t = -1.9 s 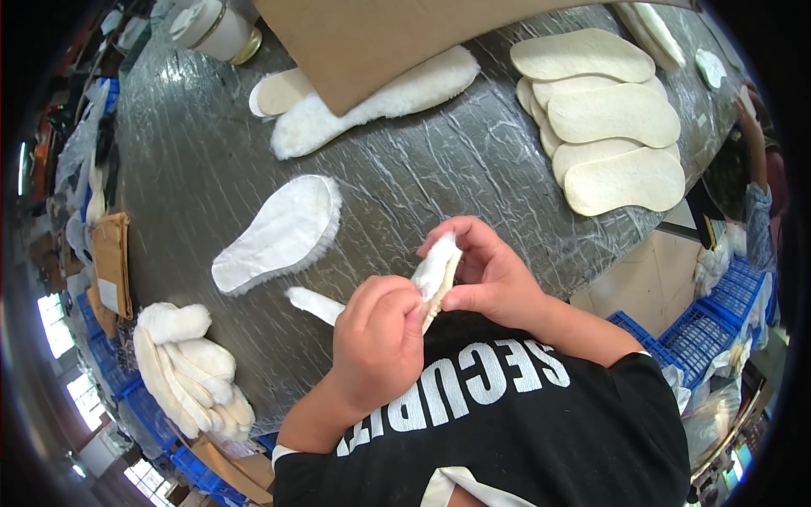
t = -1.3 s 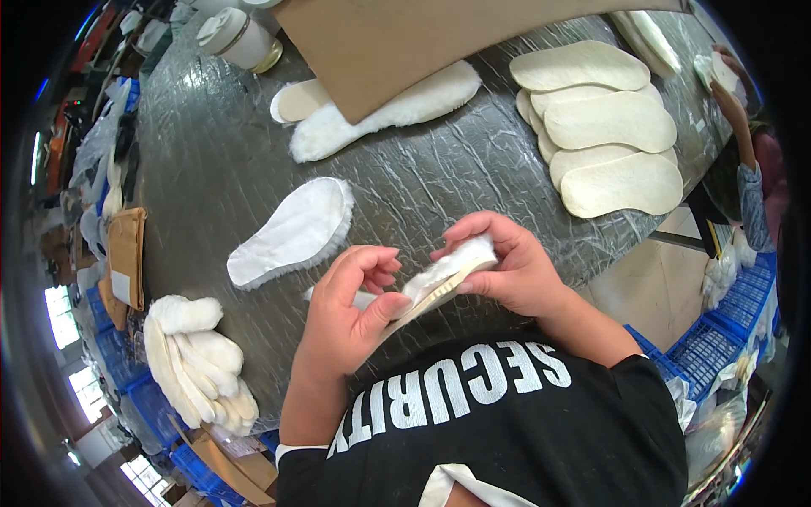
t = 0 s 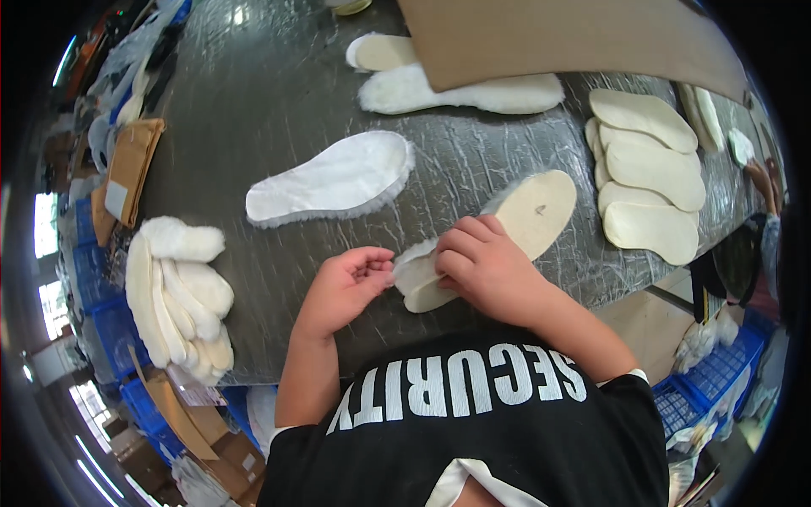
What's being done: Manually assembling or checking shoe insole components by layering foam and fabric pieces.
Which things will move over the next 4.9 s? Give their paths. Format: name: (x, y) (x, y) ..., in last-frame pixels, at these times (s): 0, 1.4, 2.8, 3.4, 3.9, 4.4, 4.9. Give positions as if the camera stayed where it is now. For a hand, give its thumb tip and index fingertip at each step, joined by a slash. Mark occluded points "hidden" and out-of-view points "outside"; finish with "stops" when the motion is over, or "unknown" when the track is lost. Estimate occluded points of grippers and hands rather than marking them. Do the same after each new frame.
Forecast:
cream foam insole with white fleece layer: (504, 231) (441, 246) (463, 295) (464, 309) (462, 312) (457, 311) (455, 313)
left hand: (388, 275)/(392, 258) (365, 253)/(371, 252) (436, 318)/(435, 297) (440, 315)/(431, 311) (436, 312)/(430, 307) (443, 321)/(436, 314) (434, 313)/(427, 310)
right hand: (447, 287)/(447, 269) (416, 242)/(411, 233) (488, 270)/(440, 284) (482, 270)/(439, 296) (497, 326)/(476, 302) (476, 328)/(468, 303) (486, 319)/(478, 303)

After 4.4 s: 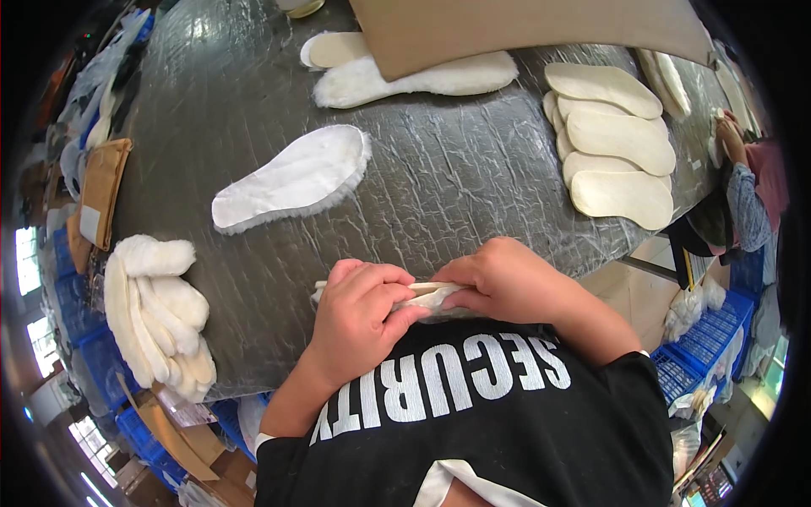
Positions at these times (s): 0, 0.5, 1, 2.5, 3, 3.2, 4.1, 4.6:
cream foam insole with white fleece layer: (428, 295) (426, 299) (422, 296) (410, 296) (390, 293) (388, 296) (386, 308) (393, 344)
left hand: (415, 308)/(406, 301) (405, 301)/(396, 297) (404, 303)/(395, 294) (375, 288)/(372, 281) (372, 301)/(357, 293) (354, 308)/(343, 299) (362, 308)/(348, 301) (368, 375)/(354, 348)
right hand: (450, 311)/(440, 287) (460, 301)/(450, 286) (437, 300)/(437, 285) (448, 294)/(436, 281) (405, 299)/(420, 277) (409, 297)/(423, 278) (393, 309)/(404, 291) (437, 339)/(418, 323)

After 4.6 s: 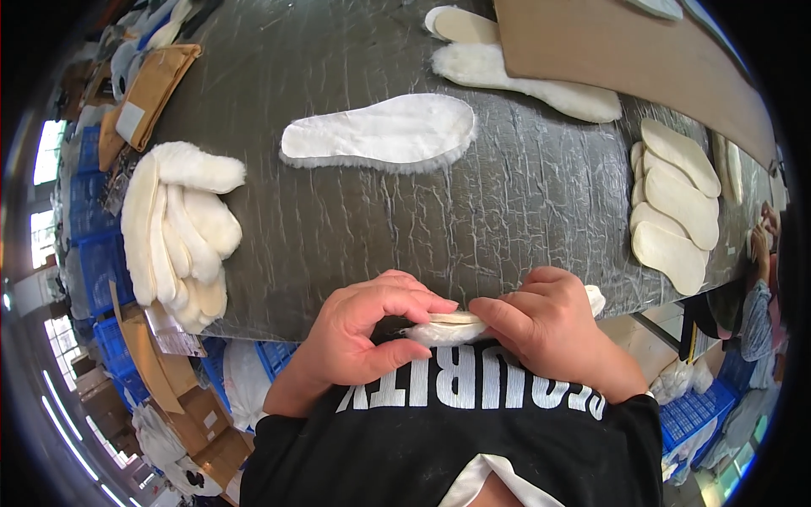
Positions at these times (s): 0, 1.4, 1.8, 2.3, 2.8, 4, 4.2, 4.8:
cream foam insole with white fleece layer: (459, 327) (565, 282) (611, 295) (505, 257) (466, 295) (501, 289) (493, 301) (488, 294)
left hand: (430, 353)/(425, 322) (504, 304)/(504, 262) (576, 308)/(606, 267) (461, 225)/(452, 179) (400, 297)/(403, 281) (483, 314)/(500, 302) (499, 317)/(510, 291) (484, 317)/(485, 286)
right hand: (494, 334)/(485, 313) (572, 246)/(546, 254) (582, 239)/(556, 257) (525, 217)/(459, 220) (481, 311)/(447, 278) (528, 327)/(522, 292) (517, 327)/(525, 303) (531, 316)/(540, 303)

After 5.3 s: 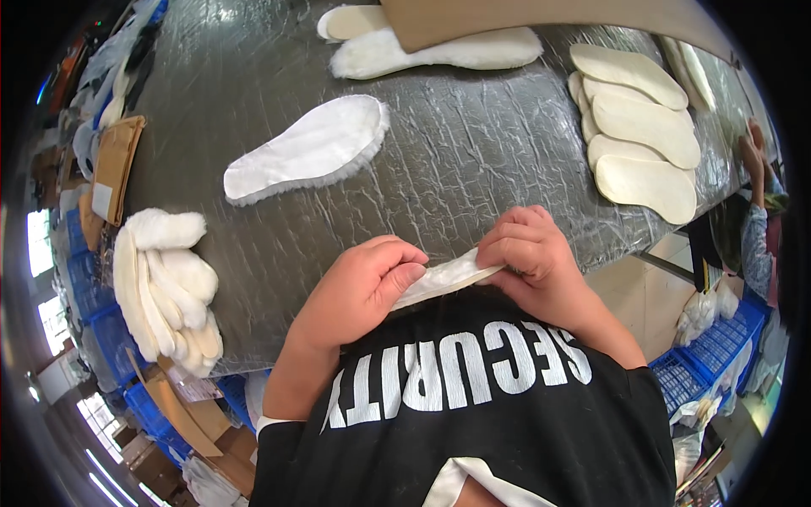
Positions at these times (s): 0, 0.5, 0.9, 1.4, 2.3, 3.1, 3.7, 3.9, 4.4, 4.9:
cream foam insole with white fleece layer: (444, 276) (438, 260) (434, 260) (459, 260) (464, 265) (471, 269) (470, 268) (471, 267) (469, 268) (485, 263)
left hand: (423, 278)/(421, 268) (397, 289)/(389, 264) (388, 302)/(376, 278) (405, 284)/(405, 294) (415, 295)/(414, 301) (417, 306)/(409, 303) (397, 295)/(396, 299) (394, 294)/(392, 299) (418, 314)/(406, 284) (414, 295)/(408, 289)
right hand: (486, 281)/(485, 267) (501, 249)/(504, 236) (462, 260)/(455, 244) (444, 295)/(435, 294) (439, 302)/(439, 291) (443, 305)/(443, 285) (442, 296)/(442, 276) (441, 295)/(439, 278) (441, 291)/(437, 276) (433, 294)/(434, 278)

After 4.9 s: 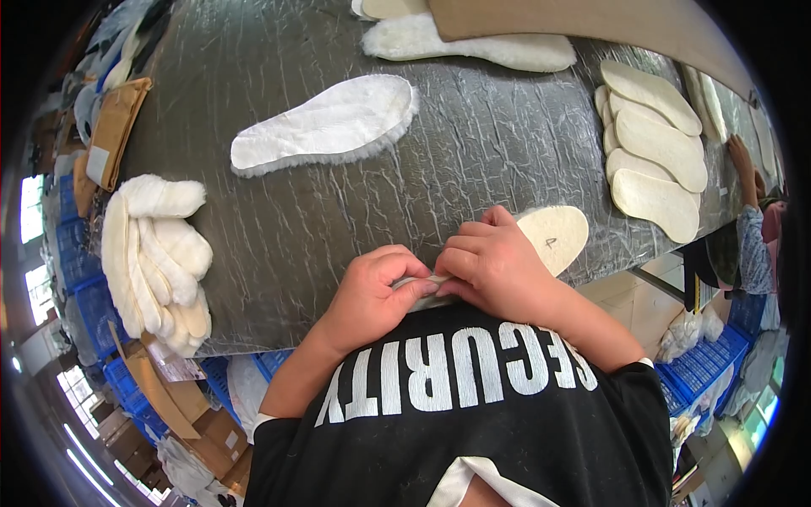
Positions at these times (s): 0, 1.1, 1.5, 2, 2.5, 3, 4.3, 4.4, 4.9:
cream foam insole with white fleece layer: (501, 260) (497, 254) (512, 248) (510, 241) (518, 235) (516, 236) (523, 239) (501, 245) (512, 245)
left hand: (426, 286)/(420, 279) (411, 274)/(421, 281) (423, 267)/(423, 272) (413, 254)/(434, 259) (431, 250)/(435, 254) (436, 269)/(443, 272) (444, 286)/(444, 276) (440, 286)/(439, 278) (444, 304)/(434, 256)
right hand: (445, 287)/(449, 271) (458, 295)/(453, 276) (456, 296)/(455, 288) (460, 278)/(463, 263) (460, 295)/(463, 276) (458, 279)/(465, 261) (455, 271)/(458, 247) (450, 267)/(456, 230) (451, 298)/(451, 256)

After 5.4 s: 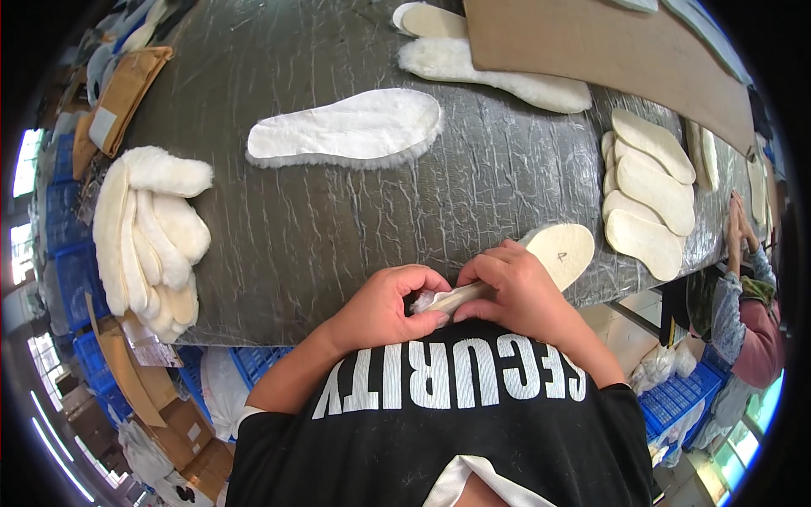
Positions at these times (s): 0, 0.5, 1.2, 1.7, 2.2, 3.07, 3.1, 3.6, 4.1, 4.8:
cream foam insole with white fleece layer: (513, 271) (513, 274) (514, 272) (513, 270) (515, 269) (516, 271) (516, 271) (521, 265) (524, 251) (517, 238)
left hand: (437, 321)/(444, 297) (439, 319)/(440, 305) (437, 311)/(439, 301) (435, 313)/(427, 300) (426, 298)/(418, 301) (435, 284)/(421, 285) (433, 280)/(421, 283) (426, 271)/(432, 277) (440, 259)/(445, 269) (444, 275)/(450, 272)
right hand: (457, 316)/(469, 285) (460, 312)/(471, 289) (457, 314)/(473, 295) (460, 312)/(464, 294) (460, 313)/(465, 300) (460, 288)/(466, 273) (459, 288)/(465, 273) (449, 289)/(456, 274) (446, 286)/(473, 277) (454, 266)/(466, 272)

